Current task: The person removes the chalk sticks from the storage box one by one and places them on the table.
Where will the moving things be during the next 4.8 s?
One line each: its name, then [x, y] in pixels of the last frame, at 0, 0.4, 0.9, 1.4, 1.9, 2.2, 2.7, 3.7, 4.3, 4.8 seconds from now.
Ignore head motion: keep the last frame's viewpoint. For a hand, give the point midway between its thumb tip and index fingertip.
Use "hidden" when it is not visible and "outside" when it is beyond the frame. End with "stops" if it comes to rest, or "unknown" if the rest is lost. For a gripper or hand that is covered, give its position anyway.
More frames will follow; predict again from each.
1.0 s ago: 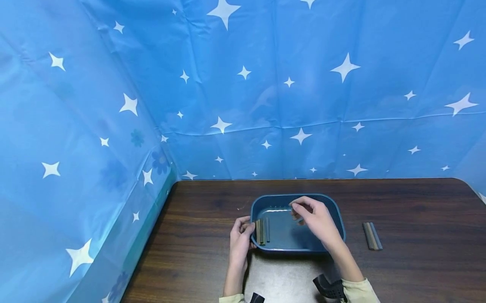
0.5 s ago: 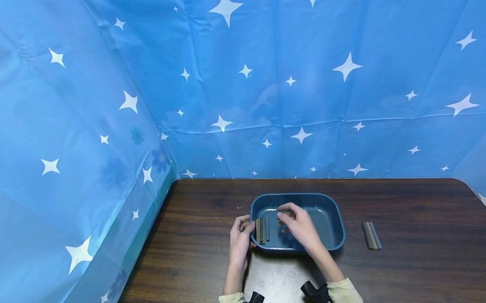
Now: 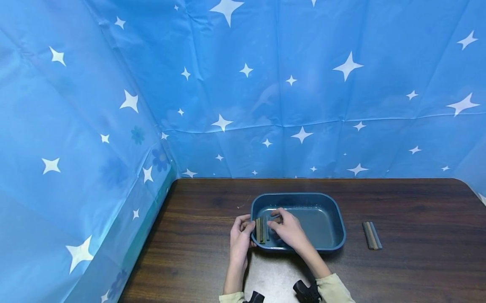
gray chalk stick: [267, 229] [267, 229] [265, 225] [263, 225] [264, 224] [264, 225] [265, 224] [283, 212] [302, 208] [316, 207]
right hand: [262, 214] [260, 215] [257, 217] [254, 216] [254, 218] [256, 219] [257, 215] [276, 201] [293, 197] [308, 196]

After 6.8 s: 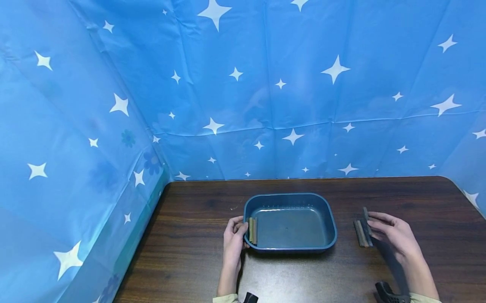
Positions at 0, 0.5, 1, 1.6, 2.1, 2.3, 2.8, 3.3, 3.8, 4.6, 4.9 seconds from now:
gray chalk stick: [368, 221] [370, 228] [371, 232] stops
right hand: [354, 211] [358, 219] [357, 223] [358, 221] [360, 220] [360, 218] [356, 205] [337, 201] [314, 202] [278, 208] [268, 214]

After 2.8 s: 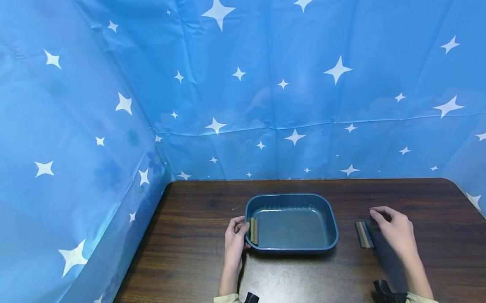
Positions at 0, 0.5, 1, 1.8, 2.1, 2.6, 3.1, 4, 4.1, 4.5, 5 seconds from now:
right hand: [357, 206] [338, 202] [316, 202] [280, 208] [270, 214] [258, 220] [252, 218] [248, 217] [248, 218] [247, 220] [248, 223]

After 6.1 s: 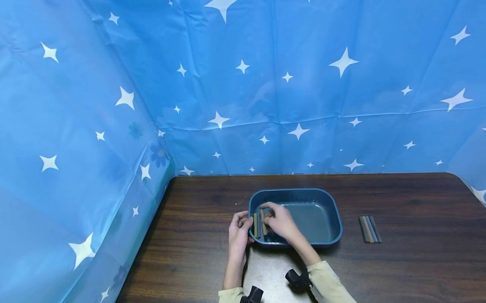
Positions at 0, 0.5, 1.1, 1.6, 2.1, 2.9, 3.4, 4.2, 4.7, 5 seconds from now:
brown chalk stick: [264, 222] [279, 218] [301, 212] [324, 208] [343, 208] [371, 211] [378, 221] [379, 228] stops
right hand: [255, 208] [270, 204] [291, 198] [313, 195] [331, 194] [356, 199] [361, 209] [366, 214] [369, 214] [372, 209]

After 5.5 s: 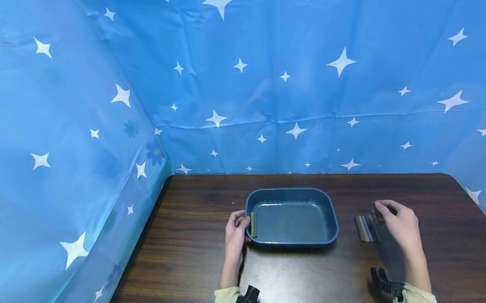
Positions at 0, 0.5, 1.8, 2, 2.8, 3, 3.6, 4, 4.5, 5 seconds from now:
yellow-green chalk stick: [253, 224] [253, 224] [253, 224] [253, 224] [253, 224] [253, 224] [255, 224] [255, 223] [262, 221] [270, 215]
right hand: [362, 199] [343, 191] [265, 210] [260, 212] [245, 215] [244, 214] [248, 213] [249, 214] [254, 211] [261, 204]

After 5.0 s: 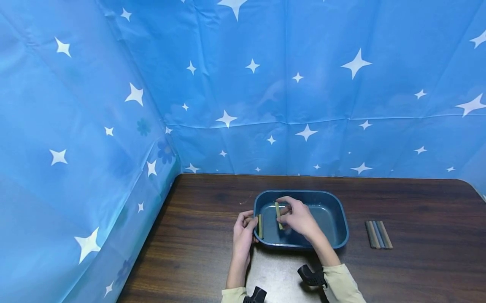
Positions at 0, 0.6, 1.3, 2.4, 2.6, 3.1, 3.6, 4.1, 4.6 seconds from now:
yellow-green chalk stick: [279, 216] [312, 211] [343, 210] [377, 216] [382, 218] [391, 227] [391, 233] stops
right hand: [270, 205] [301, 198] [331, 198] [363, 206] [368, 209] [377, 219] [379, 223] [381, 219] [381, 212]

